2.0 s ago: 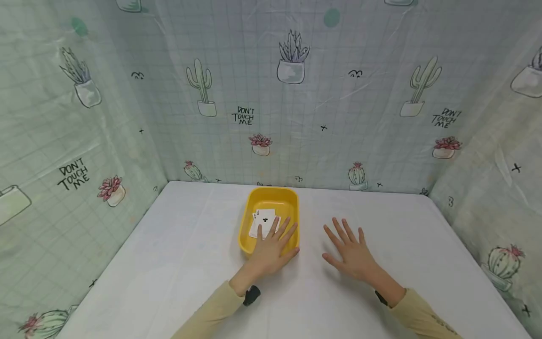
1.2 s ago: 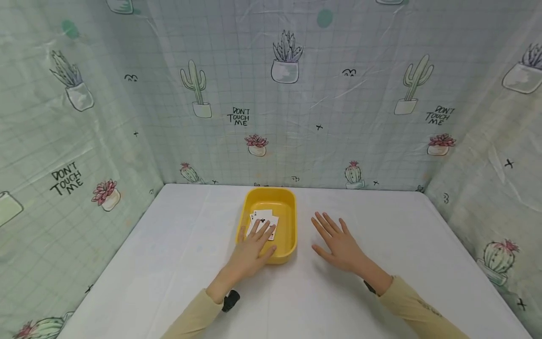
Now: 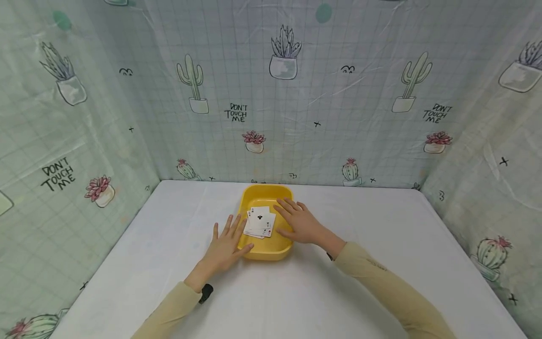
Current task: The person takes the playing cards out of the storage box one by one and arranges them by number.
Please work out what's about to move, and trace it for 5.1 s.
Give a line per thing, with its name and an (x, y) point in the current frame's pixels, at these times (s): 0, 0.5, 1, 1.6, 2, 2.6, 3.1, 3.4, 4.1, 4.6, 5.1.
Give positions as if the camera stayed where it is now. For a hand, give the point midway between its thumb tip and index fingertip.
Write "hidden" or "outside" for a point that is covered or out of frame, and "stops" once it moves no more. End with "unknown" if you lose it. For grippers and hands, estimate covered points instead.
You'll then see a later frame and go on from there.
ace of clubs playing card: (260, 218) (260, 218) (260, 218) (260, 218) (260, 218) (260, 219) (259, 218) (263, 215) (270, 209) (283, 207) (301, 207)
right hand: (274, 218) (263, 217) (256, 219) (257, 218) unknown

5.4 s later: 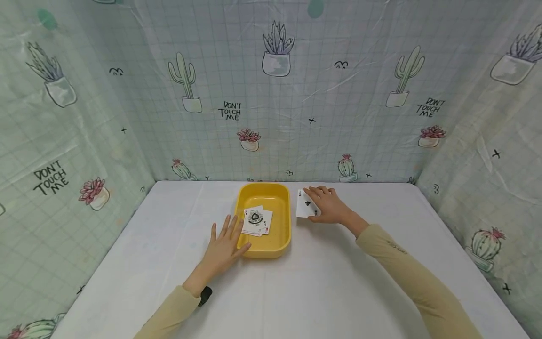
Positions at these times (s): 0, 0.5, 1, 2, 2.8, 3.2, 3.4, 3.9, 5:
ace of clubs playing card: (307, 203) (312, 211) stops
right hand: (305, 204) (309, 212) (307, 215) (307, 215) (308, 216) (307, 213) (304, 206) (288, 199) (261, 214)

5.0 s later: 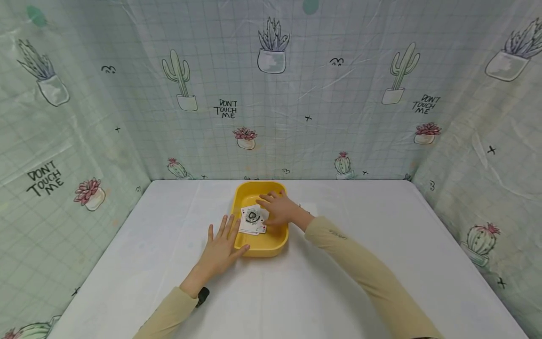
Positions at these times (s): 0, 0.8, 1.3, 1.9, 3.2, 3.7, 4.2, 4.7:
ace of spades playing card: (252, 217) (252, 217) (252, 217) (252, 220) (254, 220) (260, 217) (265, 209) (275, 206)

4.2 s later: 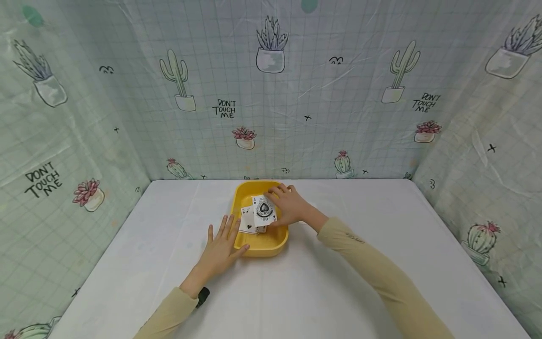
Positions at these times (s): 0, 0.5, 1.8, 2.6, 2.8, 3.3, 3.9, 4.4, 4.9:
ace of spades playing card: (264, 209) (274, 206) (318, 210) (333, 213) stops
right hand: (265, 210) (276, 208) (320, 211) (335, 215) (334, 215) (331, 214) (332, 215) (326, 211) (310, 209)

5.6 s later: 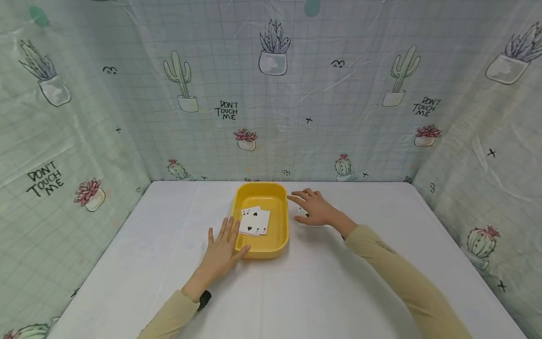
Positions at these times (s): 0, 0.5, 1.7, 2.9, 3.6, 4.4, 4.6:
two of spades playing card: (252, 221) (252, 221) (252, 221) (252, 221) (255, 219) (282, 203) (290, 203)
right hand: (289, 208) (276, 211) (255, 222) (251, 224) (255, 221) (283, 205) (292, 206)

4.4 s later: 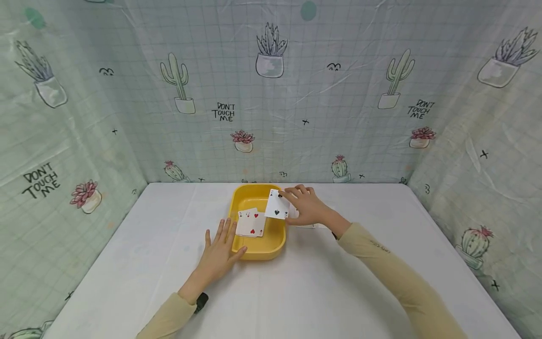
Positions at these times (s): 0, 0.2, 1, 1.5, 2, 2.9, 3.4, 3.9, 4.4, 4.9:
two of spades playing card: (279, 204) (287, 204) (306, 226) (307, 237) (309, 243) stops
right hand: (280, 206) (289, 207) (309, 228) (310, 239) (312, 244) (311, 245) (311, 245) (305, 235) (292, 225) (281, 218)

